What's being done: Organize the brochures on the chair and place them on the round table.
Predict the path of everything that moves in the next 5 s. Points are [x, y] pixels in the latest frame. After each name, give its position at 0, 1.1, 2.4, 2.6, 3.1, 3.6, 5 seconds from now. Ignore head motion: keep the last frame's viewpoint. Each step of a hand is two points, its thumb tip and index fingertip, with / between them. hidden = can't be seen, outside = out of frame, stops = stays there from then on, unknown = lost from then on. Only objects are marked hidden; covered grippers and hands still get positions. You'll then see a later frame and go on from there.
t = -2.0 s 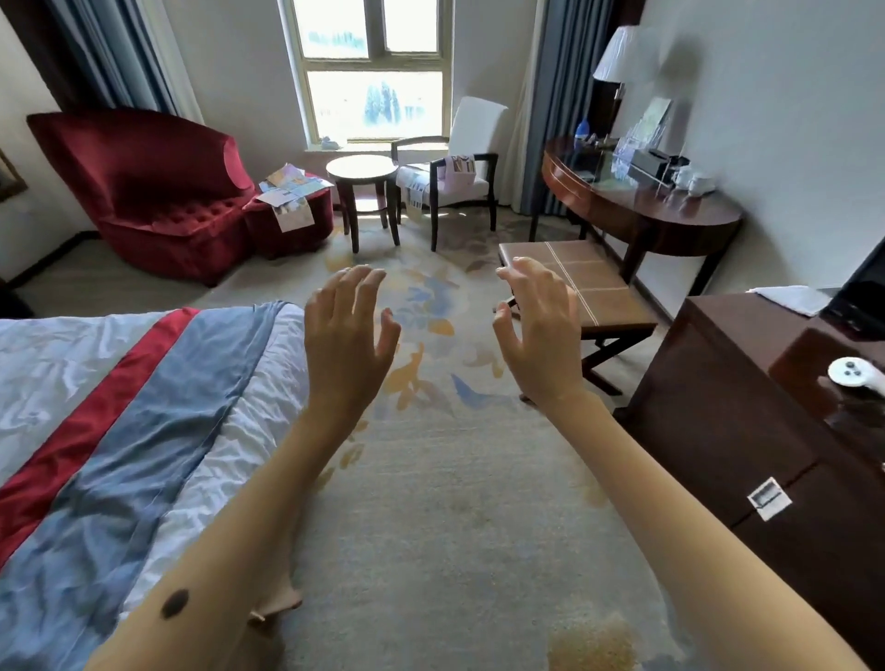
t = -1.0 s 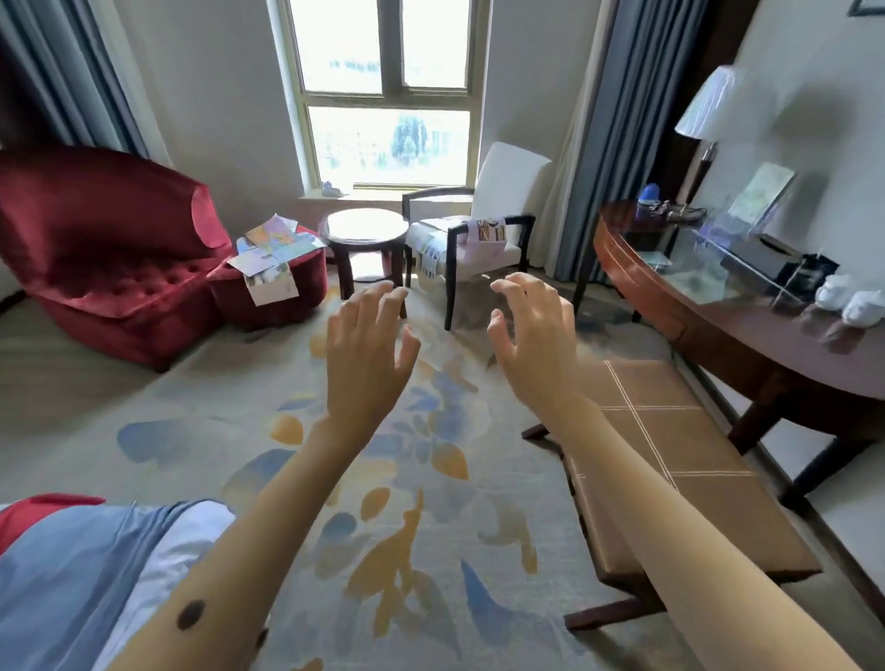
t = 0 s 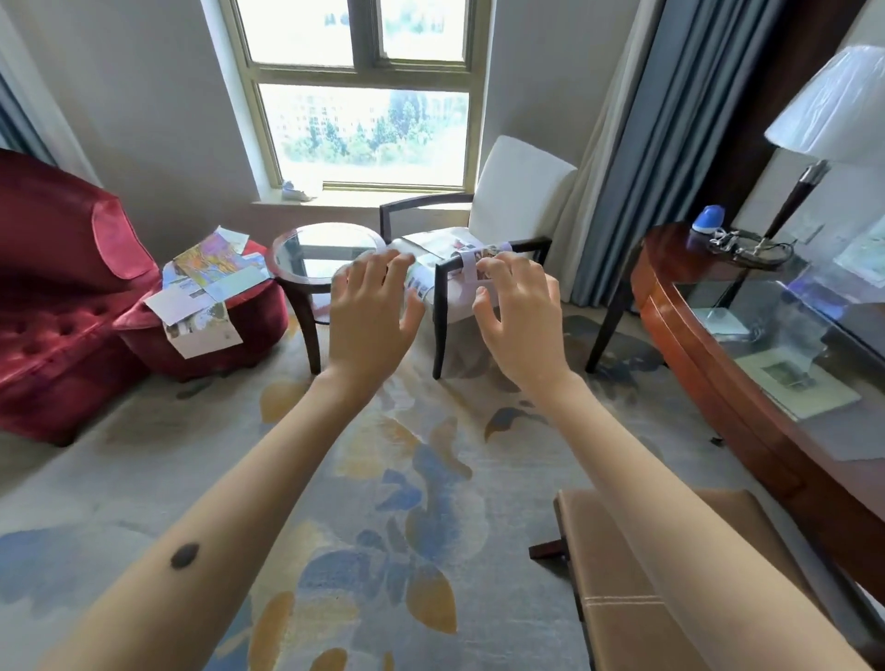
left hand: [408, 291]/[402, 265] [454, 173]/[455, 168] [484, 224]/[488, 226] [488, 236]/[493, 237] [495, 244]/[499, 244] [495, 251]/[497, 242] [482, 237]/[483, 239]
right hand: [486, 288]/[484, 269] [487, 172]/[489, 169] [511, 232]/[517, 233] [512, 253]/[517, 255] [511, 248]/[512, 250] [509, 236]/[509, 236] [517, 244]/[518, 249]

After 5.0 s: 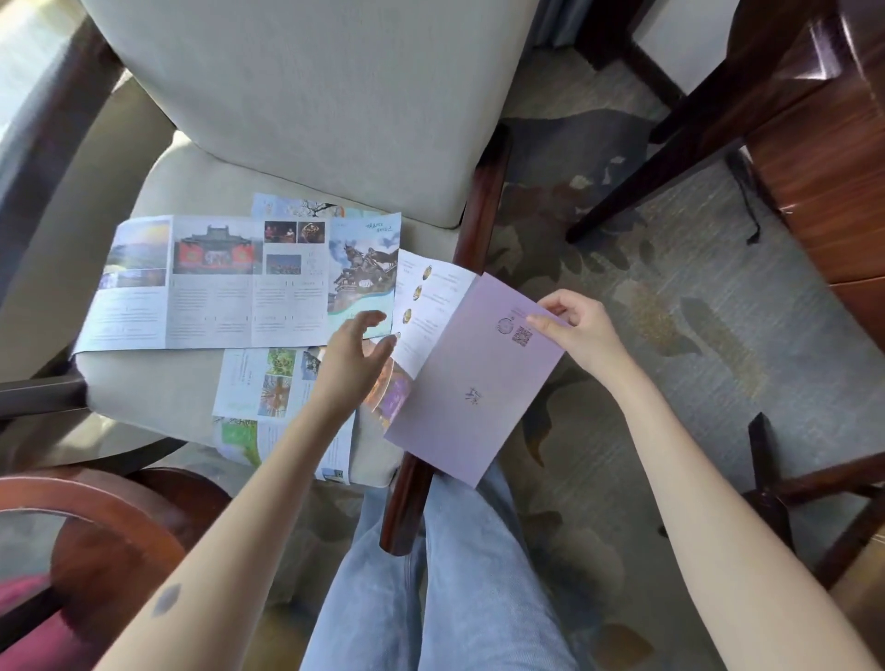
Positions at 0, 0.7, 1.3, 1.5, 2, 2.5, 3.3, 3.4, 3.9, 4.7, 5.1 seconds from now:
purple food brochure with crab cover: [456, 371] [451, 355] [399, 286] [354, 276] [312, 298] [359, 311] [356, 326] [353, 327] [328, 309] [151, 493] [114, 592]
left hand: [392, 336]/[384, 317] [438, 381]/[428, 346] [356, 344]/[366, 346] [329, 324]/[329, 316] [290, 340]/[311, 325] [331, 350]/[304, 332] [297, 344]/[296, 329] [299, 346]/[296, 328] [276, 342]/[270, 327] [102, 579]/[83, 577] outside
right hand: [525, 316]/[529, 316] [508, 296]/[509, 279] [447, 233]/[430, 257] [421, 222]/[396, 252] [386, 257]/[366, 296] [371, 315]/[363, 298] [394, 278]/[372, 307] [379, 297]/[370, 304] [365, 299]/[362, 284] [157, 459]/[152, 453] [94, 561]/[88, 562]

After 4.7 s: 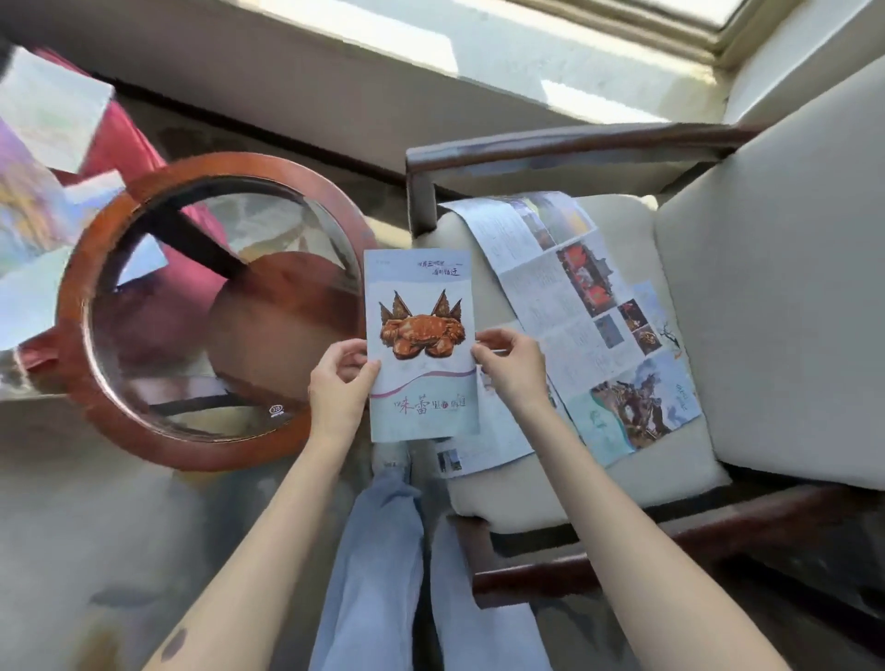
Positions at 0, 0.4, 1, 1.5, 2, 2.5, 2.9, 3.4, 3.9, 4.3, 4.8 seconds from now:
purple food brochure with crab cover: [422, 344] [310, 344] [291, 339] [298, 356] stops
blue brochure with horse statue cover: [581, 318] [581, 318] [581, 318] [581, 318] [581, 318] [581, 318] [581, 318] [571, 292] [562, 291] [585, 283] [581, 313]
left hand: [374, 359]/[369, 344] [265, 368]/[256, 359] [251, 362]/[242, 357] [424, 317]/[424, 301] [554, 372]/[554, 357] [619, 382]/[608, 356] [610, 400]/[596, 353] [592, 386]/[586, 351] [586, 403]/[584, 371] [578, 371]/[600, 362] [558, 348]/[564, 340]
right hand: [477, 349]/[474, 340] [356, 330]/[347, 323] [330, 326]/[325, 315] [488, 308]/[481, 291] [644, 401]/[640, 389] [661, 398]/[653, 388] [665, 403]/[657, 392] [673, 380]/[663, 370] [663, 370]/[665, 353] [704, 386]/[691, 381] [635, 338]/[615, 340]

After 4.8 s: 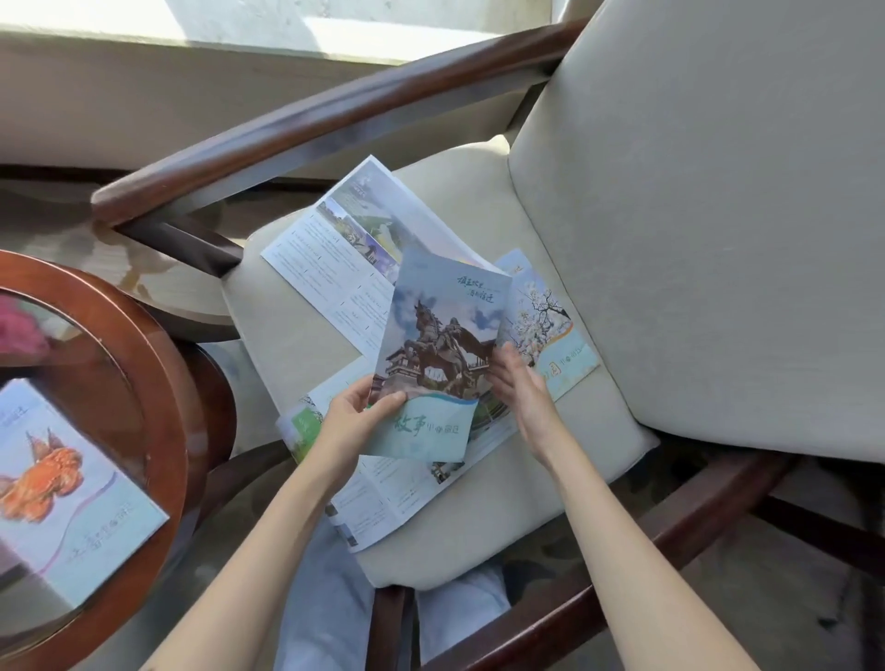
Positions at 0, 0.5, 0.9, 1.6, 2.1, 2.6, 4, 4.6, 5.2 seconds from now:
blue brochure with horse statue cover: [422, 339] [428, 334] [458, 353] [458, 354] [418, 326] [349, 267] [47, 481] [58, 499] [50, 496]
left hand: [405, 394]/[408, 384] [394, 357]/[366, 317] [349, 341]/[308, 297] [342, 333]/[349, 335] [364, 335]/[361, 333] [314, 309]/[314, 305] [6, 552]/outside [41, 566]/[35, 571] [197, 468]/[210, 455]
right hand: [498, 348]/[484, 346] [526, 398]/[531, 380] [565, 402]/[561, 383] [528, 385]/[534, 367] [453, 337]/[464, 327] [428, 344]/[424, 346] [103, 471]/[111, 460] [108, 487]/[114, 486] [316, 397]/[329, 382]

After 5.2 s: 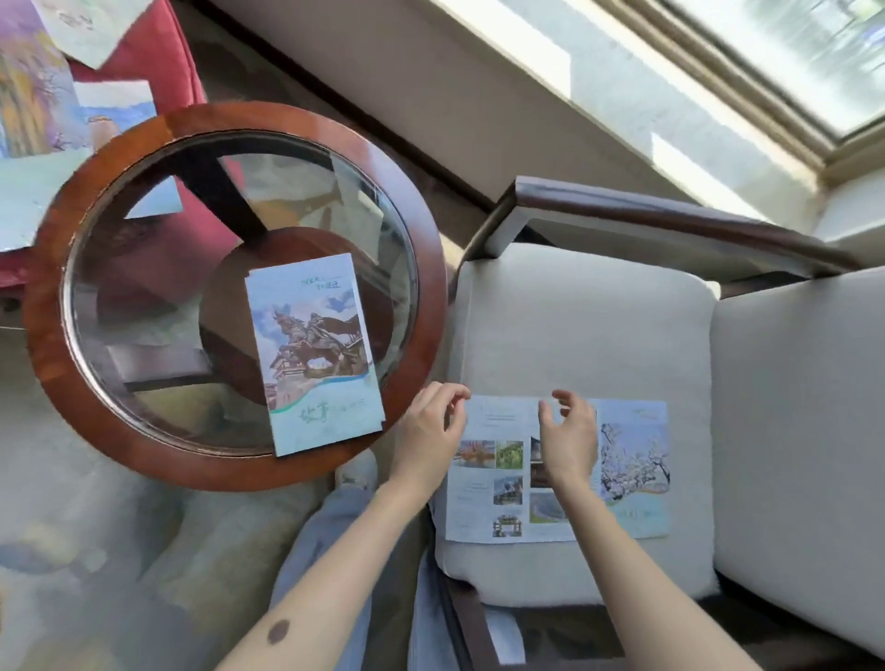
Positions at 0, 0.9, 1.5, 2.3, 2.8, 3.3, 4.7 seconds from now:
blue brochure with blossom cover: [539, 470] [553, 465] [542, 469] [557, 447] [557, 444] [581, 454] [564, 433]
left hand: [458, 398]/[466, 394] [475, 444]/[456, 437] [466, 451]/[459, 448] [573, 441]/[560, 422] [562, 441]/[551, 423] [543, 415]/[551, 422] [577, 417]/[589, 406]
right hand: [548, 397]/[553, 391] [583, 467]/[623, 454] [596, 467]/[600, 460] [606, 467]/[648, 462] [637, 471]/[632, 474] [656, 486]/[656, 484] [597, 420]/[585, 415]

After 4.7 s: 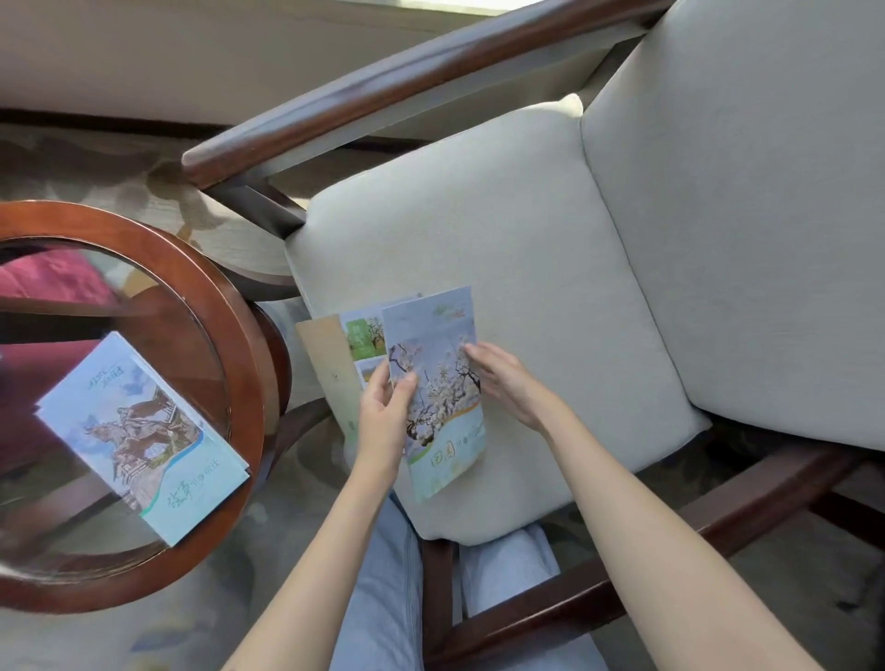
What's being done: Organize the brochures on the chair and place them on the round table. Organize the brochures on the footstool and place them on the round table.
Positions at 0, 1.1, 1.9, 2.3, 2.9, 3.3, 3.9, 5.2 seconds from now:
blue brochure with blossom cover: [422, 387] [463, 392] [394, 384] [307, 366] [246, 388] [252, 381] [267, 382] [267, 382]
left hand: [414, 371]/[419, 354] [447, 377]/[409, 355] [304, 406]/[301, 393] [172, 438]/[164, 427] [93, 489]/[94, 470] [108, 488]/[106, 468] [12, 506]/[16, 475] unknown
right hand: [463, 349]/[457, 345] [490, 359]/[483, 355] [398, 379]/[402, 369] [267, 373]/[271, 361] [164, 406]/[169, 395] [172, 403]/[179, 381] [67, 422]/[81, 378] unknown

